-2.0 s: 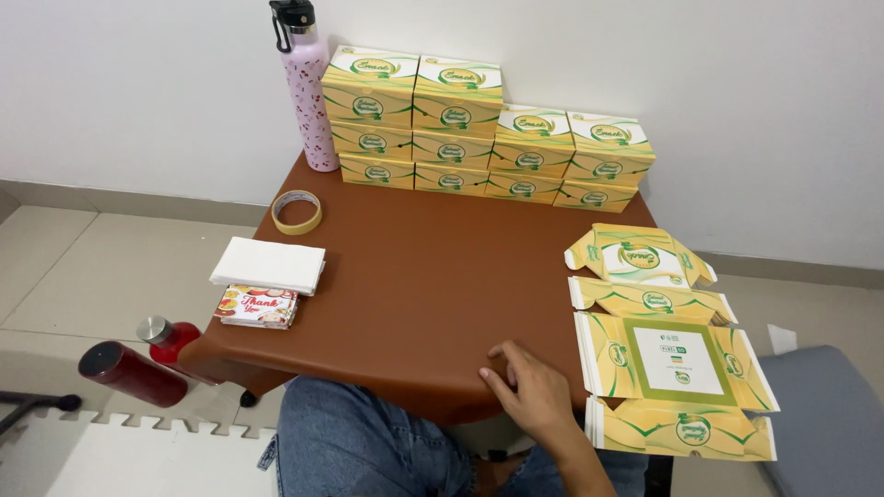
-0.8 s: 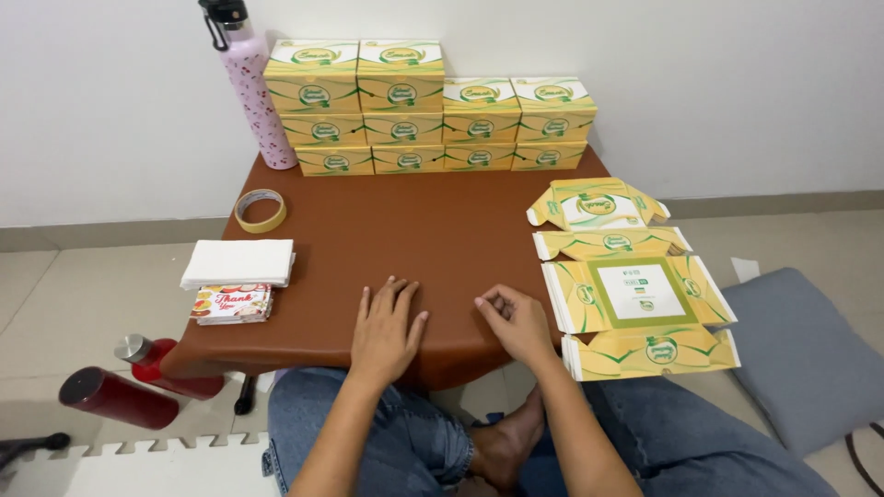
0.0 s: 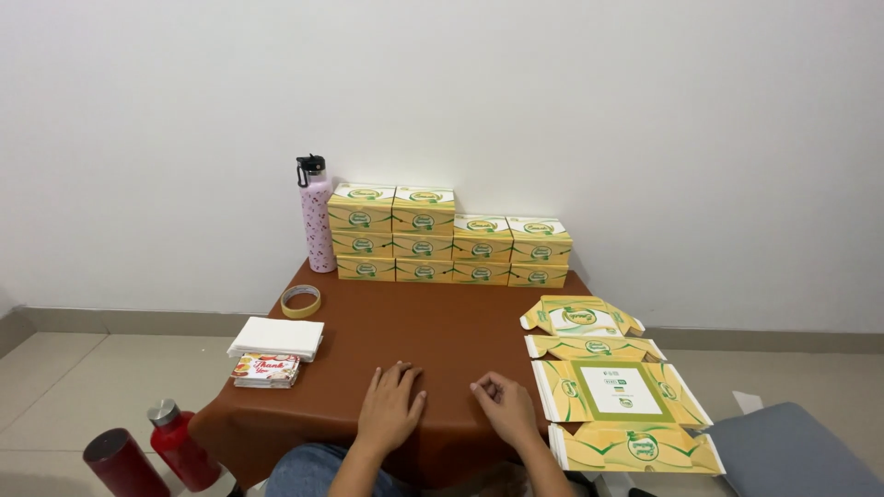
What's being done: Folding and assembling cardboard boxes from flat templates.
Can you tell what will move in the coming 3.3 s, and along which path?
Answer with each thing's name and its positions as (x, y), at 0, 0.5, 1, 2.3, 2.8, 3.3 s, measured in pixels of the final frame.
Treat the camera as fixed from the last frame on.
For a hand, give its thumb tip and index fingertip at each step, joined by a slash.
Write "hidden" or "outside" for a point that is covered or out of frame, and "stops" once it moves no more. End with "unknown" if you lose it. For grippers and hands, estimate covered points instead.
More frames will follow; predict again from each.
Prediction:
yellow and green cardboard box template: (608, 367) (608, 367) (608, 367) (617, 372) (628, 366) (564, 312)
left hand: (422, 393)/(415, 369) (427, 397)/(422, 370) (544, 436)/(546, 403) (594, 465)/(586, 430) (621, 445)/(606, 389) (494, 361)/(464, 315)
right hand: (474, 388)/(479, 398) (480, 397)/(484, 403) (645, 438)/(648, 429) (690, 478)/(694, 427) (716, 433)/(708, 408) (641, 304)/(637, 283)

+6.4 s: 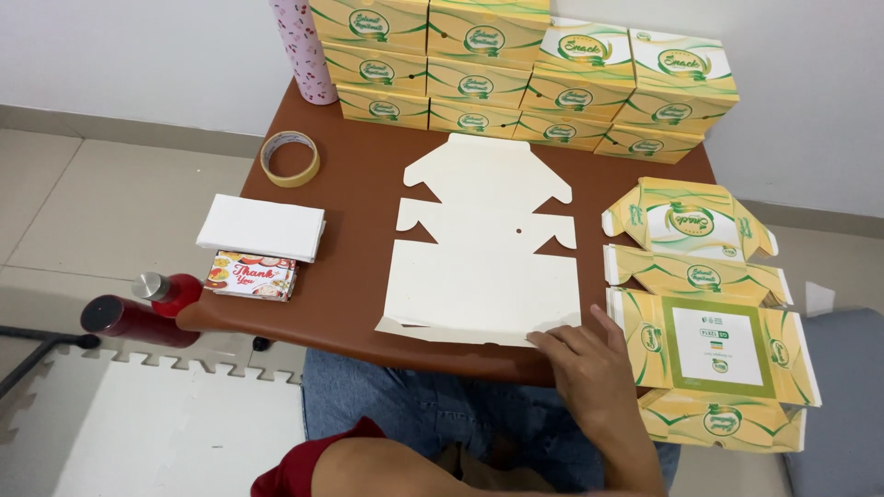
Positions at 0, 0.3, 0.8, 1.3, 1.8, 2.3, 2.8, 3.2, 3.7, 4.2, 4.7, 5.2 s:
yellow and green cardboard box template: (483, 251) (477, 263) (474, 254) (478, 255) (474, 270) (478, 297) (488, 297) (490, 268) (492, 267) (490, 263) (482, 268) (471, 285)
right hand: (552, 354)/(534, 335) (539, 352)/(527, 318) (499, 344)/(514, 299) (426, 331)/(432, 280) (503, 363)/(539, 303) (564, 398)/(547, 341) (584, 343)/(602, 313) (566, 291)/(604, 261) (478, 274)/(464, 235) (525, 277)/(533, 247) (508, 324)/(541, 284) (503, 343)/(557, 293)

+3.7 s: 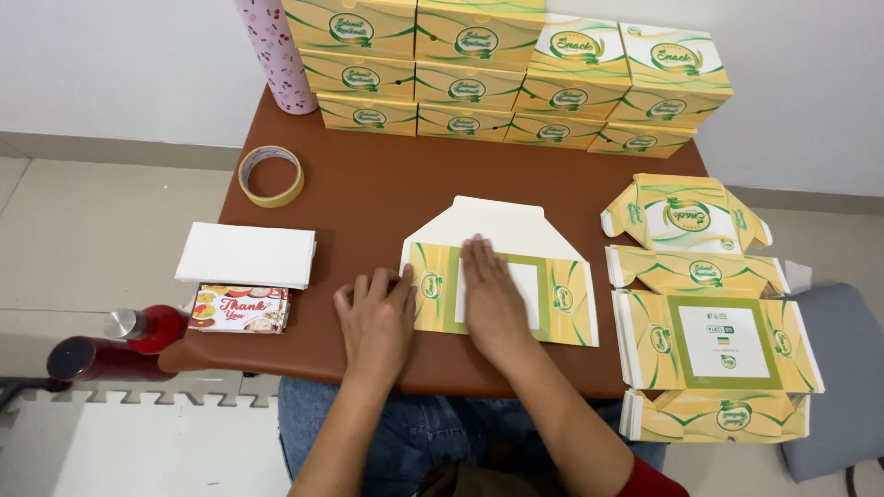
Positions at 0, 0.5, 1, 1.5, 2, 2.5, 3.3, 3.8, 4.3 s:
yellow and green cardboard box template: (497, 276) (495, 272) (486, 277) (476, 296) (465, 293) (468, 293) (507, 300) (451, 307) (437, 306)
left hand: (414, 293)/(412, 271) (460, 336)/(405, 267) (422, 289)/(401, 251) (471, 307)/(439, 255) (477, 308)/(447, 258) (476, 305)/(446, 255) (541, 340)/(517, 319) (409, 346)/(397, 303) (414, 346)/(394, 303)
right hand: (484, 284)/(466, 245) (530, 284)/(535, 253) (516, 334)/(546, 290) (513, 353)/(564, 298) (497, 292)/(522, 255) (496, 270)/(520, 240) (585, 322)/(580, 310) (512, 334)/(509, 285) (446, 297)/(463, 247)

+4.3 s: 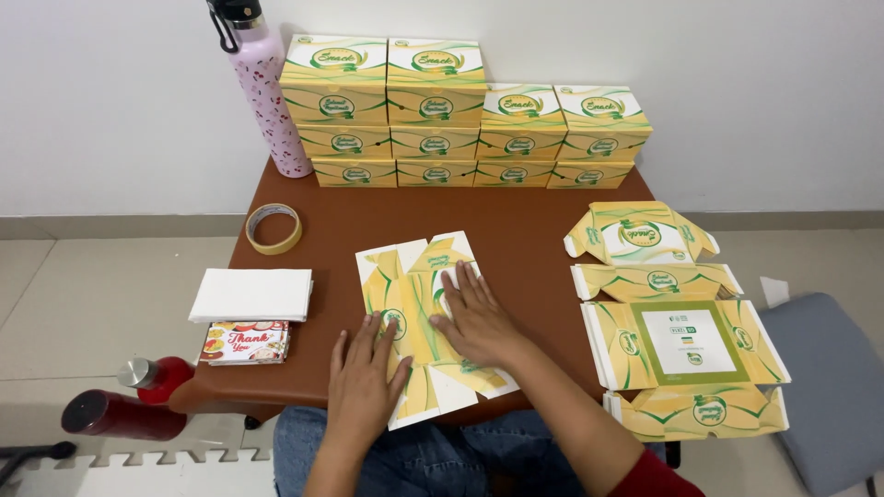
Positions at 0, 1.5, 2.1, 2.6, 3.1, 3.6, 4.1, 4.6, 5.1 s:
yellow and green cardboard box template: (428, 324) (448, 275) (453, 264) (459, 274) (458, 277) (456, 280) (458, 281) (458, 281) (450, 281)
left hand: (410, 360)/(390, 323) (458, 376)/(458, 349) (454, 334)/(451, 297) (455, 388)/(456, 370) (459, 377)/(455, 373) (469, 381)/(453, 382) (481, 373)/(473, 343) (483, 373)/(487, 355) (482, 373)/(482, 322)
right hand: (436, 316)/(448, 273) (512, 217)/(510, 197) (513, 322)/(509, 310) (536, 384)/(518, 351) (514, 414)/(499, 379) (494, 369)/(486, 339) (496, 372)/(538, 325) (520, 367)/(534, 343) (516, 377)/(500, 337)

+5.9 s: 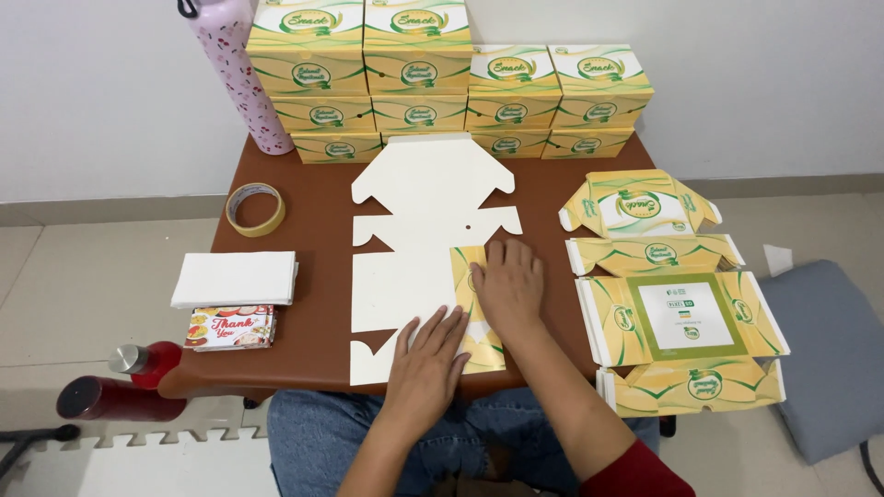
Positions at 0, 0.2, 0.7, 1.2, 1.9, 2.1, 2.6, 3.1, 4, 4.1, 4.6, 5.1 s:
yellow and green cardboard box template: (428, 260) (427, 258) (426, 257) (422, 257) (418, 287) (419, 290) (419, 289) (417, 287) (418, 290) (420, 286) (439, 267) (448, 262)
left hand: (468, 353)/(462, 314) (467, 352)/(462, 314) (467, 353)/(461, 315) (464, 354)/(459, 315) (468, 392)/(462, 346) (468, 394)/(463, 350) (470, 394)/(464, 350) (471, 395)/(463, 351) (472, 381)/(470, 341) (473, 378)/(471, 339) (397, 386)/(352, 360) (468, 405)/(437, 353)
right hand: (475, 264)/(491, 251) (474, 261)/(508, 234) (472, 259)/(513, 219) (456, 260)/(461, 228) (463, 259)/(456, 235) (461, 256)/(463, 227) (459, 253)/(457, 220) (431, 185)/(456, 162) (473, 430)/(479, 352) (477, 422)/(480, 352) (489, 384)/(492, 328) (491, 383)/(494, 325)

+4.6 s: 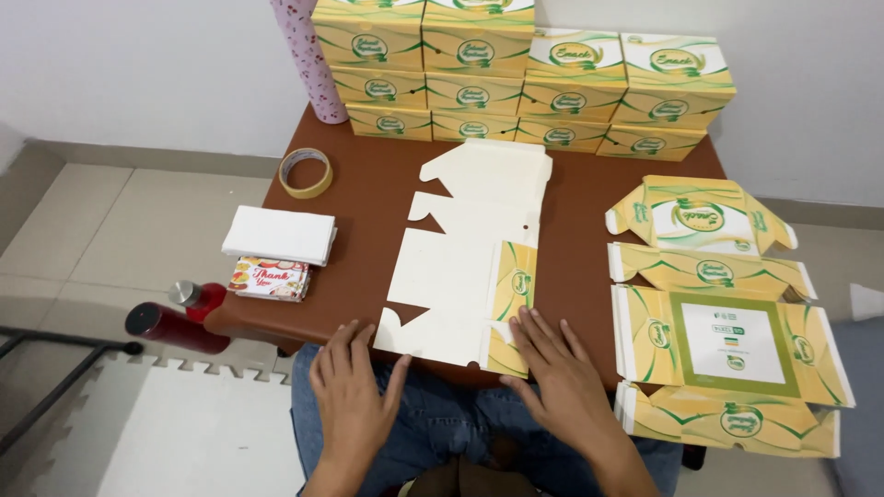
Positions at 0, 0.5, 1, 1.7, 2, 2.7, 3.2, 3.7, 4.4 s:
yellow and green cardboard box template: (470, 251) (479, 247) (482, 247) (502, 244) (501, 241) (500, 244) (496, 247) (496, 248) (489, 255)
left hand: (411, 361)/(372, 328) (477, 392)/(453, 335) (446, 332)/(444, 306) (448, 326)/(455, 280) (456, 321)/(463, 278) (458, 244)/(419, 222) (457, 247)/(465, 216) (459, 204)/(465, 191) (439, 178)/(431, 161)
right hand: (502, 376)/(514, 321) (505, 375)/(518, 319) (514, 362)/(521, 317) (514, 363)/(521, 317) (514, 363)/(521, 315) (514, 362)/(522, 316) (513, 366)/(520, 318) (511, 367)/(518, 319) (514, 383)/(504, 342)

